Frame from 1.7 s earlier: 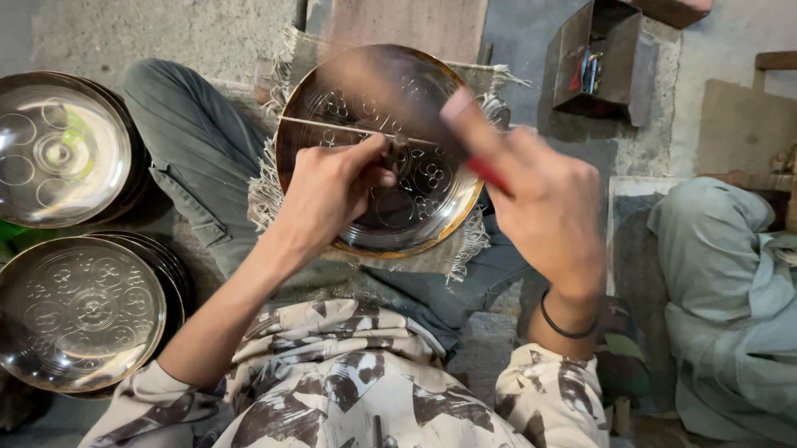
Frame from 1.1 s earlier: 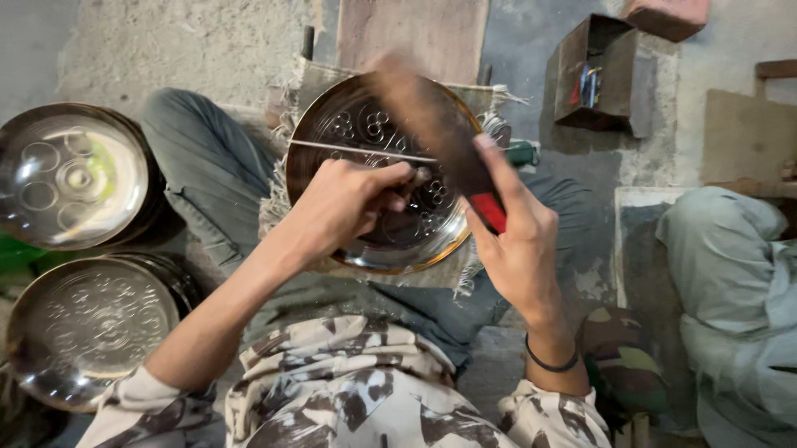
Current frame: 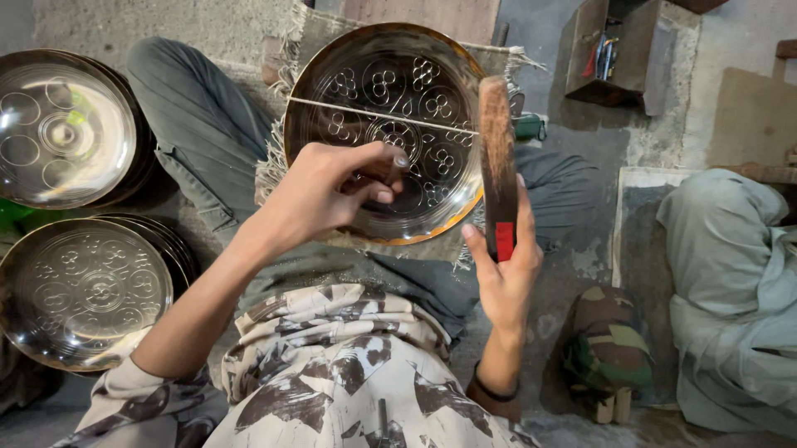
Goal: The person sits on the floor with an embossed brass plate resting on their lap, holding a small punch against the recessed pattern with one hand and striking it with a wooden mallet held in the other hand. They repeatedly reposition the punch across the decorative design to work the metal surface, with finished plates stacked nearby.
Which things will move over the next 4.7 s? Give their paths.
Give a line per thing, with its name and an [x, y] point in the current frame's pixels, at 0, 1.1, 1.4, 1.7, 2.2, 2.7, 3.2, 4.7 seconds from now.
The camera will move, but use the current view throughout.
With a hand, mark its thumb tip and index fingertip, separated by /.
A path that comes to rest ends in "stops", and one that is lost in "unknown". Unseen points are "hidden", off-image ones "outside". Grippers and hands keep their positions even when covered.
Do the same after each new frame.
wooden mallet with red tape: [498, 168] [490, 133] [496, 129] [520, 134] [437, 163] [406, 144] [421, 107] [390, 145]
small metal punch: [394, 168] [412, 175] [414, 173] [413, 173] [406, 177] [374, 170] [368, 165] [363, 178]
left hand: [384, 194]/[402, 161] [369, 202]/[406, 179] [381, 195]/[417, 166] [388, 195]/[410, 167] [373, 200]/[402, 177] [357, 205]/[379, 171] [372, 189]/[369, 157] [359, 209]/[365, 179]
right hand: [468, 225]/[521, 179] [493, 190]/[529, 135] [490, 192]/[525, 143] [496, 199]/[543, 146] [466, 221]/[475, 161] [469, 180]/[436, 123] [471, 164]/[467, 87] [473, 180]/[427, 126]

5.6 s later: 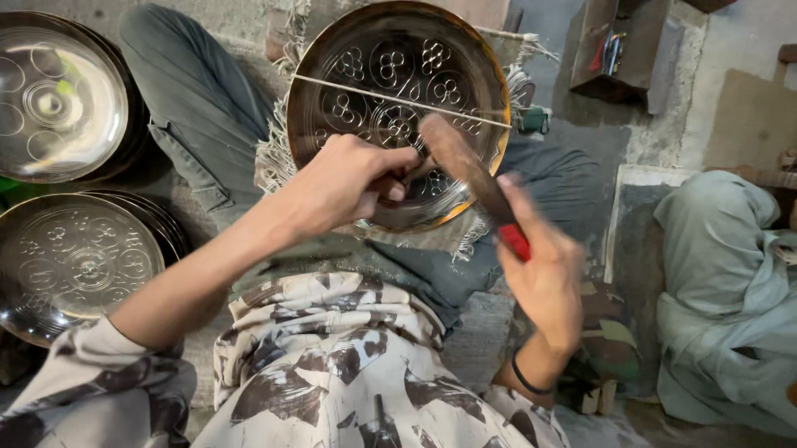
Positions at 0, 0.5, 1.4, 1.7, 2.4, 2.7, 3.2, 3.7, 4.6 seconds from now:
wooden mallet with red tape: [474, 182] [525, 199] [496, 227] [450, 221] [378, 135] [365, 108] [368, 130] [365, 119] [561, 17]
small metal punch: [420, 169] [426, 198] [423, 205] [380, 178] [321, 153] [263, 145] [254, 150] [244, 146] [252, 152]
left hand: [382, 193]/[408, 172] [370, 210]/[426, 194] [375, 210]/[415, 204] [382, 191]/[405, 154] [339, 176]/[325, 147] [296, 160]/[271, 139] [290, 163]/[259, 145] [283, 156]/[254, 148] [287, 164]/[257, 146]
right hand: [495, 238]/[510, 179] [475, 239]/[524, 208] [469, 248]/[531, 233] [463, 263]/[492, 213] [400, 210]/[466, 114] [382, 194]/[464, 110] [383, 197]/[461, 124] [389, 193]/[459, 125] [522, 43]/[551, 16]

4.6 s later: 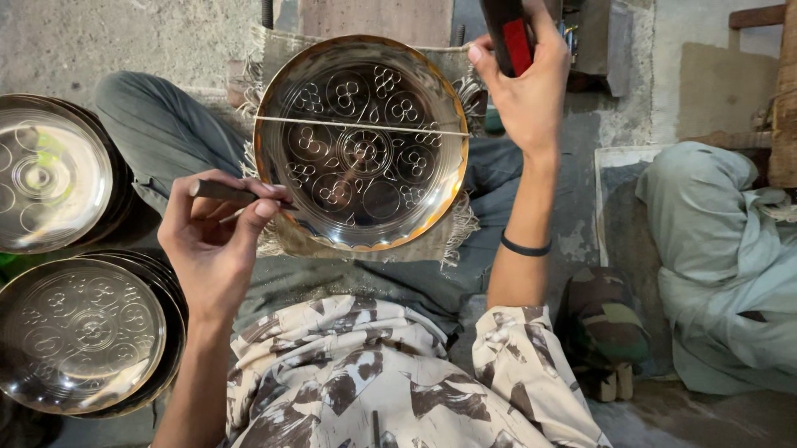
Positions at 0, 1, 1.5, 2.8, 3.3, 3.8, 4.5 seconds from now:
wooden mallet with red tape: [508, 22] [489, 11] [612, 45] [406, 95] [540, 115] [502, 187] [446, 195]
small metal punch: [234, 194] [303, 195] [332, 183] [374, 175] [414, 193] [419, 206] [409, 199]
left hand: [269, 199]/[238, 187] [331, 209]/[314, 183] [353, 201]/[339, 173] [351, 213]/[373, 168] [366, 219]/[413, 183] [392, 219]/[408, 208] [379, 217]/[428, 192]
right hand: [477, 52]/[499, 23] [481, 51]/[500, 32] [540, 79]/[589, 56] [447, 134]/[429, 62] [473, 199]/[514, 149] [471, 244]/[510, 201] [466, 238]/[488, 189]

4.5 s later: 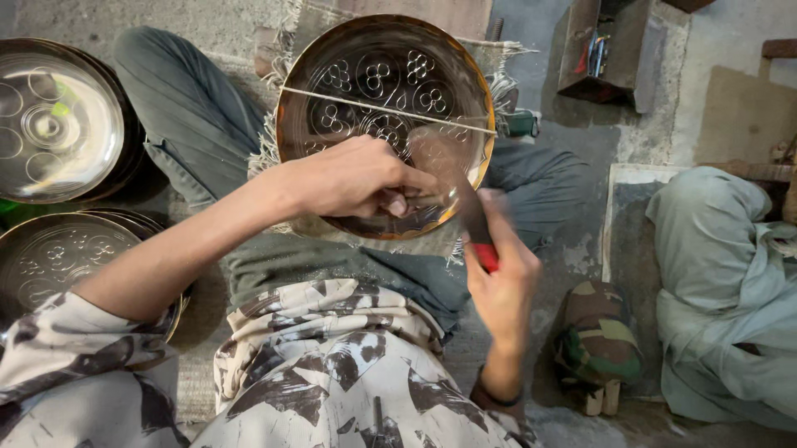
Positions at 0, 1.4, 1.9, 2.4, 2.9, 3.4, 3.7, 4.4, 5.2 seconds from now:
wooden mallet with red tape: [458, 193] [464, 209] [524, 177] [477, 121] [544, 180] [586, 137] [427, 81] [372, 131] [432, 148]
small metal punch: [421, 192] [429, 199] [425, 188] [400, 164] [373, 157] [354, 157] [348, 160] [356, 171] [385, 160]
left hand: [388, 207]/[440, 188] [375, 200]/[448, 191] [373, 198]/[430, 178] [369, 194]/[398, 157] [372, 177]/[377, 143] [360, 173]/[349, 147] [359, 174]/[345, 149] [360, 178]/[372, 155] [358, 191]/[388, 160]
right hand: [473, 238]/[502, 191] [458, 239]/[505, 208] [486, 216]/[547, 172] [475, 184]/[496, 121] [492, 185]/[523, 169] [524, 177]/[552, 160] [453, 120]/[487, 63] [451, 140]/[390, 83] [471, 187]/[471, 115]

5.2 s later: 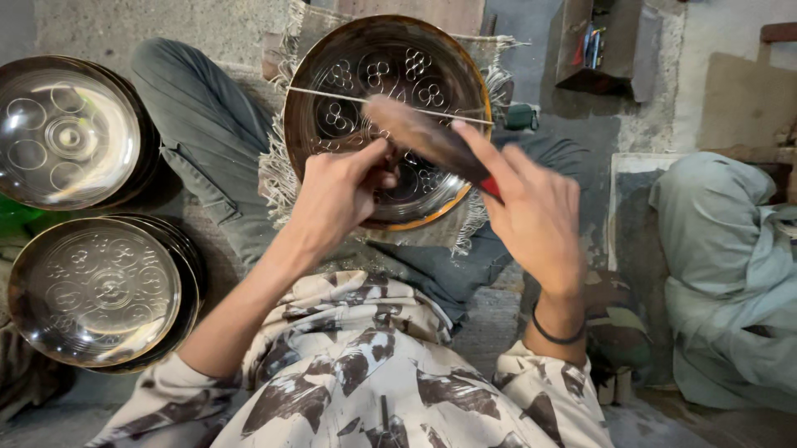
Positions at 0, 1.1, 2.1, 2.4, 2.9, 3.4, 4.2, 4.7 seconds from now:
wooden mallet with red tape: [433, 143] [511, 183] [476, 114] [422, 96] [383, 127] [384, 134] [518, 144] [500, 139]
small metal punch: [389, 157] [415, 172] [399, 160] [376, 152] [346, 160] [335, 165] [341, 157] [343, 154]
left hand: [364, 189]/[391, 157] [376, 188]/[415, 171] [362, 184]/[400, 150] [356, 182]/[379, 139] [346, 183]/[353, 153] [355, 172]/[344, 162] [357, 175]/[339, 154] [359, 176]/[343, 152]
right hand: [473, 180]/[469, 109] [469, 225]/[495, 206] [481, 177]/[496, 107] [459, 161]/[434, 92] [445, 152]/[397, 78] [449, 168]/[416, 100] [487, 164]/[514, 155] [480, 173]/[510, 155]

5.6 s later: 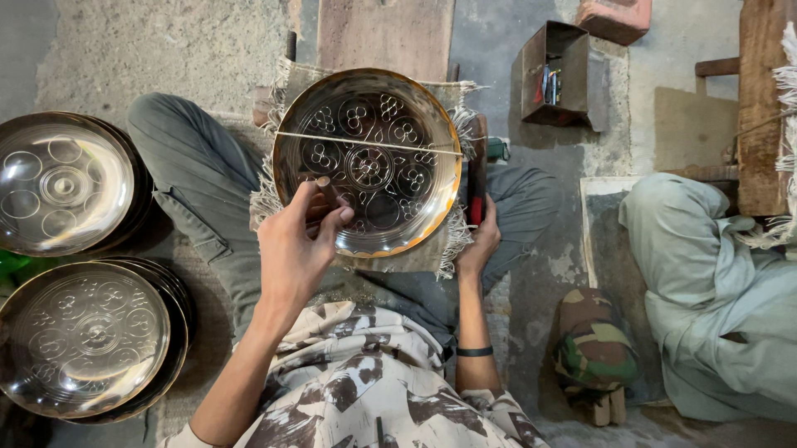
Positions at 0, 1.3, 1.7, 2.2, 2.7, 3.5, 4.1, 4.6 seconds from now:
wooden mallet with red tape: [477, 172] [376, 133] [296, 131] [283, 116] [307, 146] [456, 161] [458, 184] [491, 175]
small metal punch: [329, 193] [329, 190] [326, 193] [327, 193] [339, 190] [383, 180] [409, 210] [405, 203]
left hand: [344, 210]/[330, 194] [344, 206]/[326, 189] [341, 205]/[324, 197] [341, 204]/[326, 197] [342, 206]/[340, 182] [384, 210]/[394, 176] [367, 218]/[397, 211] [368, 217]/[391, 204]
right hand: [467, 203]/[488, 184] [397, 192]/[426, 144] [384, 155]/[362, 110] [363, 163]/[350, 109] [399, 177]/[336, 122] [448, 219]/[483, 175] [460, 227]/[496, 190] [467, 220]/[513, 190]

